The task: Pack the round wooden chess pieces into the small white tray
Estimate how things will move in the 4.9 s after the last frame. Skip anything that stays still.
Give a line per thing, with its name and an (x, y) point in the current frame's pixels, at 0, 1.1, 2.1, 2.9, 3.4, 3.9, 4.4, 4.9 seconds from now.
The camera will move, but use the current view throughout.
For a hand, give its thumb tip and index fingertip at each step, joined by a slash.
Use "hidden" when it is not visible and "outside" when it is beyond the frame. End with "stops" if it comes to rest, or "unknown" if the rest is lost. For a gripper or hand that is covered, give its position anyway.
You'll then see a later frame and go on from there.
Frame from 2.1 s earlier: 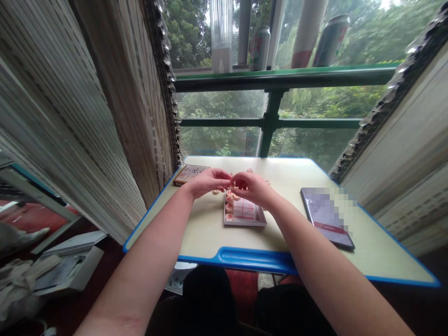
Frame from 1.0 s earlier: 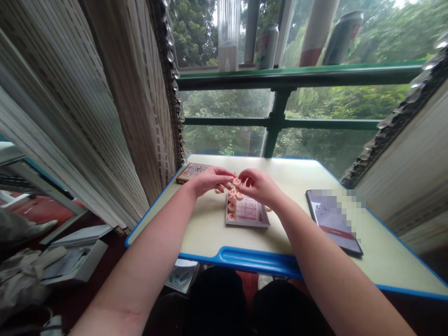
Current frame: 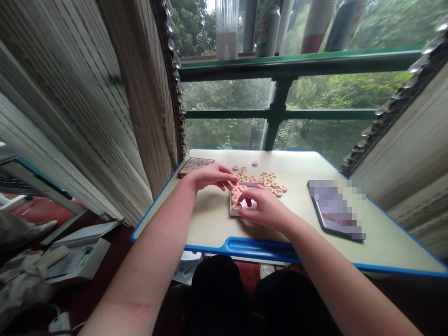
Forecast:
left hand: (239, 179)/(237, 182) (239, 176)/(238, 181) (236, 207)/(224, 190) (238, 186)/(227, 187) (233, 174)/(230, 178) (234, 173)/(236, 175) (233, 171)/(240, 170) (246, 168)/(249, 168)
right hand: (241, 210)/(238, 207) (241, 206)/(236, 207) (244, 205)/(237, 208) (259, 187)/(252, 185) (266, 191)/(254, 186) (271, 188)/(258, 184) (275, 170)/(264, 165) (285, 181)/(272, 177)

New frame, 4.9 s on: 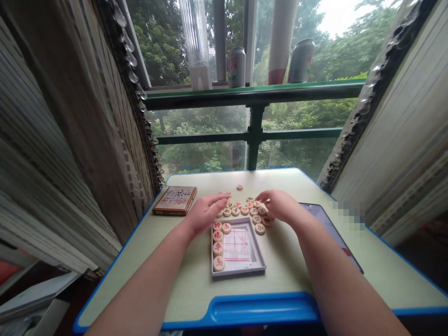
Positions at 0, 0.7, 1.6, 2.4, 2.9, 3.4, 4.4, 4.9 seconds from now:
round wooden chess piece with red character: hidden (269, 216) (234, 207) (228, 204) (226, 205) (227, 212) (224, 228) (224, 230)
left hand: (227, 200)/(231, 196) (198, 191)/(238, 194) (235, 213)/(233, 204) (230, 207)/(225, 199) (228, 210)/(227, 204) (229, 218)/(225, 211) (219, 217)/(221, 218) (220, 215)/(223, 216)
right hand: (271, 206)/(257, 202) (271, 216)/(268, 218) (236, 210)/(235, 207) (231, 205)/(228, 201) (229, 207)/(227, 203) (229, 213)/(226, 207) (228, 227)/(226, 225) (228, 229)/(224, 226)

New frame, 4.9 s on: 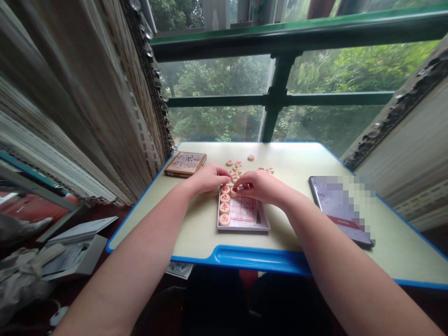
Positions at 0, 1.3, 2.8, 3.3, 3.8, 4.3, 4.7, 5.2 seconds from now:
round wooden chess piece with red character: hidden hidden (256, 162) (239, 164) (238, 168) (238, 172) (238, 170) (235, 174)
left hand: (230, 180)/(233, 182) (239, 176)/(239, 177) (233, 157)/(233, 165) (239, 165)/(236, 174) (237, 173)/(239, 169) (239, 173)/(237, 171) (238, 173)/(236, 174) (240, 172)/(238, 178)
right hand: (237, 194)/(233, 191) (270, 160)/(265, 160) (254, 161)/(254, 157) (240, 173)/(244, 168) (236, 177)/(241, 170) (235, 178)/(238, 173) (235, 178)/(236, 169) (232, 183)/(238, 175)

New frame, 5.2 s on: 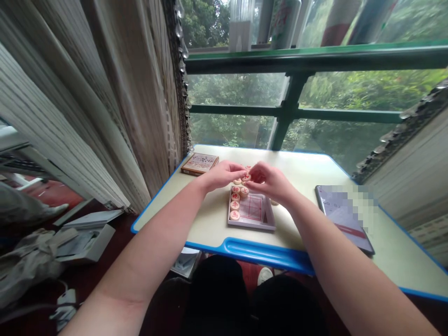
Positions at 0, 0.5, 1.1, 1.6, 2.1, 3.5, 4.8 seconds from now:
round wooden chess piece with red character: (247, 175) (250, 171) (250, 169) (250, 170) (252, 185) (246, 202) (244, 201)
left hand: (252, 174)/(249, 180) (249, 173)/(250, 174) (247, 175)/(251, 166) (249, 177)/(252, 169) (249, 192)/(250, 188) (241, 183)/(243, 185) (243, 184)/(243, 185)
right hand: (243, 183)/(249, 177) (247, 177)/(250, 169) (247, 174)/(253, 169) (249, 178)/(252, 174) (253, 188)/(253, 185) (249, 205)/(250, 203) (249, 196)/(248, 198)

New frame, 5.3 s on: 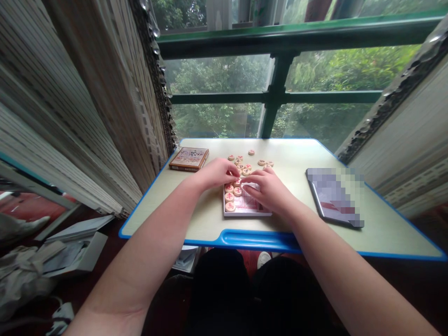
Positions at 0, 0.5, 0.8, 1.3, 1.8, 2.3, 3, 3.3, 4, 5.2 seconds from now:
round wooden chess piece with red character: (251, 152) (251, 152) (251, 152) (251, 152) (248, 153) (246, 153) (244, 138) (249, 172) (238, 193) (237, 191)
left hand: (236, 180)/(240, 180) (235, 179)/(240, 179) (239, 169)/(238, 171) (231, 160)/(238, 159) (229, 149)/(235, 152) (230, 145)/(237, 151) (229, 139)/(231, 145) (231, 150)/(233, 157) (223, 179)/(228, 178) (222, 181)/(224, 178)
right hand: (243, 186)/(240, 186) (246, 186)/(240, 185) (256, 174)/(248, 174) (266, 167)/(256, 165) (253, 152)/(245, 147) (248, 152)/(244, 150) (242, 140)/(237, 136) (247, 175)/(245, 175) (242, 192)/(236, 194) (238, 188)/(239, 189)

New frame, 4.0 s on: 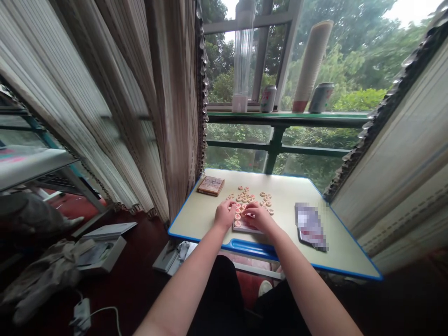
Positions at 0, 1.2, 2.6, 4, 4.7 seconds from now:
left hand: (233, 204)/(237, 203) (232, 205)/(234, 203) (232, 205)/(235, 205) (250, 181)/(251, 190) (252, 195)/(252, 197)
right hand: (245, 215)/(241, 215) (243, 212)/(244, 212) (258, 207)/(255, 208) (259, 198)/(257, 200) (256, 194)/(256, 193)

